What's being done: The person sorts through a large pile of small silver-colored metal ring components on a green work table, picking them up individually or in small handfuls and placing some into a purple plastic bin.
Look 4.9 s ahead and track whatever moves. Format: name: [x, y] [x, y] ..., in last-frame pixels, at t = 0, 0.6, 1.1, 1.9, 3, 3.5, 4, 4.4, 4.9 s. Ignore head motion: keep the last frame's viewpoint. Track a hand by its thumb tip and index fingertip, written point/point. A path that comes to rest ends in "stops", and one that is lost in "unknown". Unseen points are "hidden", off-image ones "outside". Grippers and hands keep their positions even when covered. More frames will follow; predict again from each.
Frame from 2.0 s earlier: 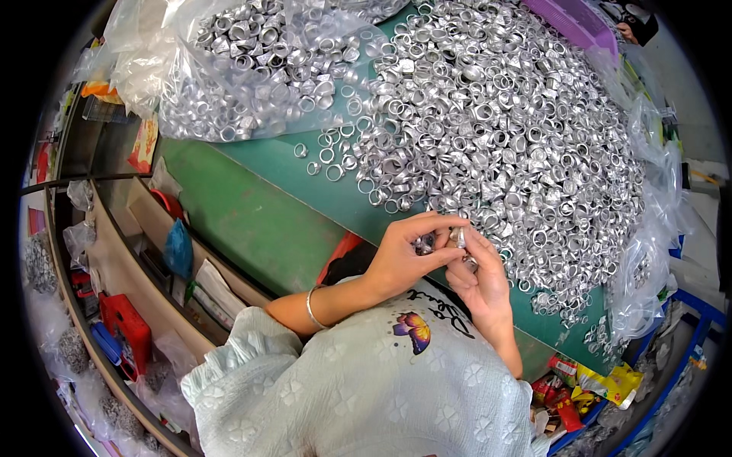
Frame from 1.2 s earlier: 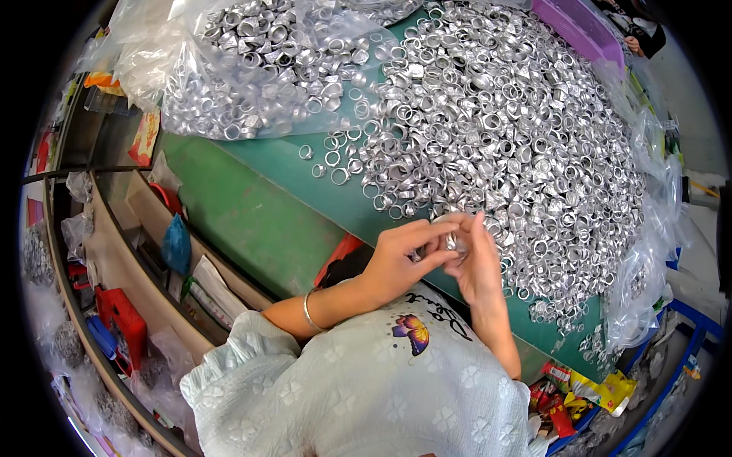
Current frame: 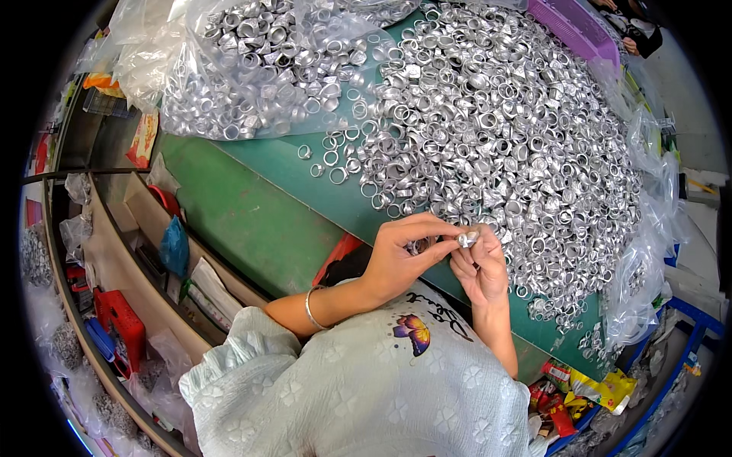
handful of silver rings: [419, 246] [415, 247] [422, 235] [418, 246] [415, 251] [404, 247] [407, 241] [407, 250] [415, 267]
small bunch of silver rings: hidden hidden [468, 256] hidden [461, 266] [461, 263] [462, 260] [454, 265] [460, 258]
left hand: [450, 249]/[457, 232] [431, 219]/[434, 239] [454, 246]/[459, 211] [444, 248]/[458, 241] [445, 253]/[455, 226] [431, 241]/[442, 246] [441, 252]/[448, 211] [440, 251]/[449, 225] [432, 238]/[445, 254]
right hand: [483, 240]/[467, 238] [457, 174]/[462, 166] [462, 226]/[454, 232] [467, 173]/[472, 169] [465, 229]/[442, 236] [446, 161]/[449, 156] [455, 223]/[443, 235] [454, 228]/[432, 233] [432, 176]/[434, 171]

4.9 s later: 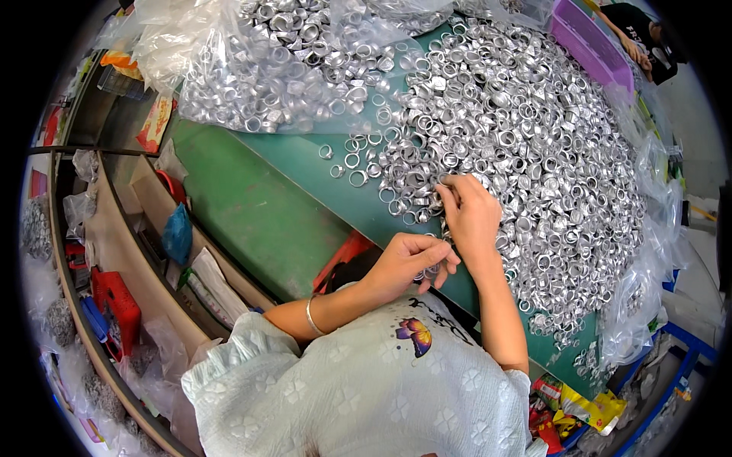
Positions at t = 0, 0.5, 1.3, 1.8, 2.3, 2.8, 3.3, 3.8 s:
handful of silver rings: [427, 273] [429, 239] [418, 249] [414, 246] [411, 240] [418, 253] [421, 252] hidden
small bunch of silver rings: [470, 267] [476, 261] [488, 240] [495, 228] [484, 242] [479, 253] hidden hidden
silver ring: hidden [463, 229] [442, 246] hidden hidden hidden hidden hidden
left hand: [445, 246]/[456, 262] [459, 251]/[464, 216] [451, 260]/[451, 233] [442, 248]/[450, 248] [439, 240]/[443, 218] [444, 251]/[453, 241] [444, 251]/[451, 246] [460, 262]/[465, 271]
right hand: [447, 187]/[450, 182] [479, 226]/[466, 236] [457, 224]/[445, 236] [499, 196]/[483, 181] [476, 212]/[467, 218] [475, 224]/[467, 221] [457, 200]/[465, 207] [478, 194]/[474, 204]

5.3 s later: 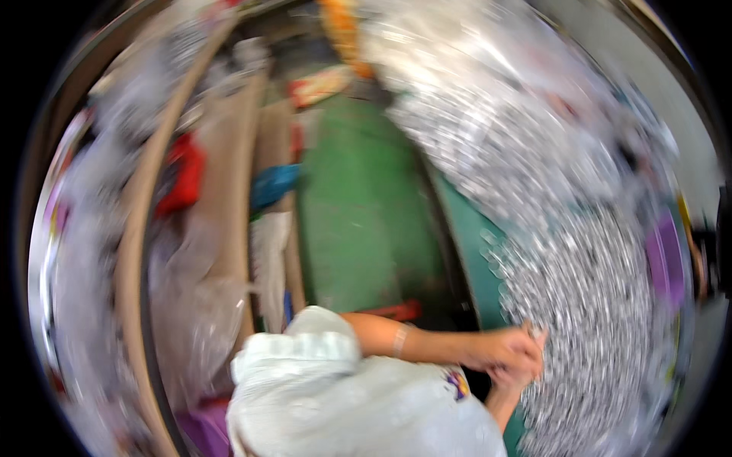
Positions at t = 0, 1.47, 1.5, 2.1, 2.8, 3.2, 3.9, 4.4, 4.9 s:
handful of silver rings: hidden [491, 333] [490, 333] [501, 338] [500, 343] [489, 341] [506, 342] stops
small bunch of silver rings: hidden [533, 376] [533, 376] [542, 371] [540, 371] [540, 374] [539, 378] [546, 364] [528, 367]
left hand: [530, 370]/[530, 377] [506, 347]/[515, 341] [505, 343]/[511, 340] [515, 351]/[526, 337] [517, 335]/[520, 344] [510, 337]/[513, 343] [514, 361]/[528, 351] [513, 354]/[518, 354] [514, 351]/[526, 340]
right hand: [533, 335]/[526, 328] [548, 360]/[535, 364] [546, 359]/[535, 362] [541, 352]/[538, 351] [533, 354]/[543, 347] [537, 333]/[541, 331] [538, 359]/[536, 355] [548, 343]/[539, 340] [539, 350]/[531, 344]

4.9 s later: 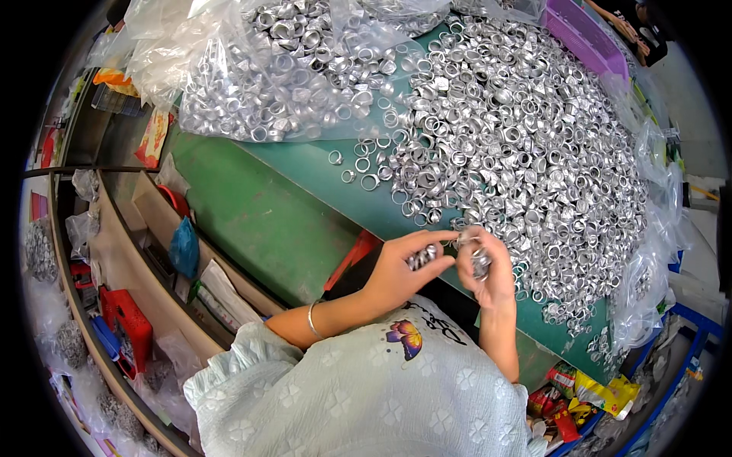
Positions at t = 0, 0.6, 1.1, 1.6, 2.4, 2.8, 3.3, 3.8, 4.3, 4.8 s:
handful of silver rings: [422, 257] [407, 248] [441, 221] [437, 216] [410, 248] [413, 247] [417, 256] [429, 267] [407, 234] [379, 235]
small bunch of silver rings: [480, 264] [489, 228] [508, 246] [489, 259] [499, 243] [484, 255] [462, 272] [455, 277] [569, 232] hidden
left hand: [447, 260]/[454, 238] [432, 246]/[443, 239] [462, 224]/[464, 211] [465, 224]/[472, 197] [429, 245]/[432, 235] [429, 246]/[428, 237] [447, 264]/[453, 234] [444, 268]/[456, 243] [429, 227]/[434, 216] [384, 221]/[388, 218]
right hand: [480, 236]/[465, 236] [469, 216]/[470, 208] [488, 226]/[487, 222] [491, 231]/[477, 227] [479, 230]/[480, 230] [438, 224]/[452, 221] [460, 242]/[448, 251] [459, 243]/[441, 247] [575, 202]/[568, 205] [610, 86]/[613, 89]

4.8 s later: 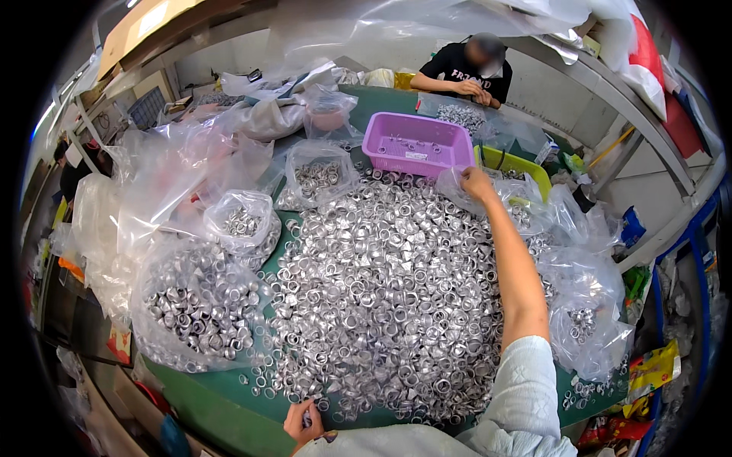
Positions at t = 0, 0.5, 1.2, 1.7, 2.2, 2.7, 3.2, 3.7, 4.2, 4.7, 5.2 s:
handful of silver rings: [307, 418] [307, 417] hidden hidden [312, 427] [317, 436] [323, 440] [307, 431] [312, 435] stops
small clear plastic bag of rings: [501, 202] [502, 201] [500, 198] [448, 229] hidden hidden hidden hidden hidden hidden hidden
left hand: [307, 406]/[308, 404] [308, 405]/[309, 404] [319, 416]/[314, 411] [315, 404]/[314, 398] [325, 419]/[316, 410] [340, 435]/[332, 413] [337, 436]/[331, 418] [321, 425]/[318, 414] [332, 436]/[332, 423] [320, 434]/[321, 428] [323, 439]/[320, 430]
right hand: [458, 174]/[464, 173] [454, 185]/[454, 182] [459, 176]/[464, 167] [362, 396]/[357, 387] [333, 404]/[334, 391] [343, 424]/[337, 424] [337, 424]/[330, 422] [334, 394]/[336, 391] [339, 424]/[335, 417] [324, 413]/[330, 400] [330, 414]/[329, 405]

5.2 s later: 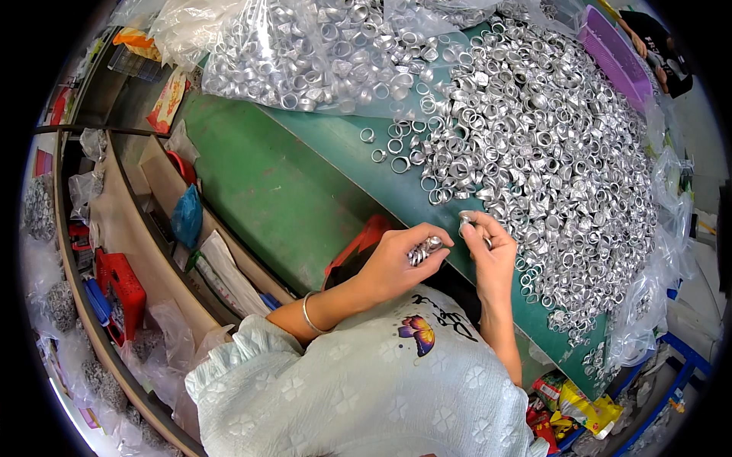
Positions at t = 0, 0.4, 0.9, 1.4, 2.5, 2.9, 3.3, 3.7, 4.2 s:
handful of silver rings: [423, 250] [429, 251] [437, 250] [438, 249] [437, 250] [437, 257] [424, 250] [426, 248] [437, 247]
silver ring: [465, 218] [464, 237] [457, 245] hidden hidden hidden hidden hidden hidden
few silver rings: [486, 242] [483, 251] [478, 262] [491, 251] [487, 277] [475, 271] [503, 269] [485, 256] [511, 269]
left hand: [441, 256]/[446, 243] [443, 254]/[446, 240] [451, 252]/[450, 238] [446, 251]/[445, 242] [462, 267]/[468, 254] [464, 277]/[474, 252] [453, 254]/[459, 255] [451, 244]/[457, 254] [462, 247]/[471, 242]
right hand: [463, 227]/[462, 216] [477, 237]/[455, 225] [452, 257]/[456, 233] [510, 245]/[491, 234] [462, 262]/[479, 244] [483, 257]/[467, 250] [518, 260]/[502, 259] [476, 241]/[485, 237] [519, 245]/[512, 246]

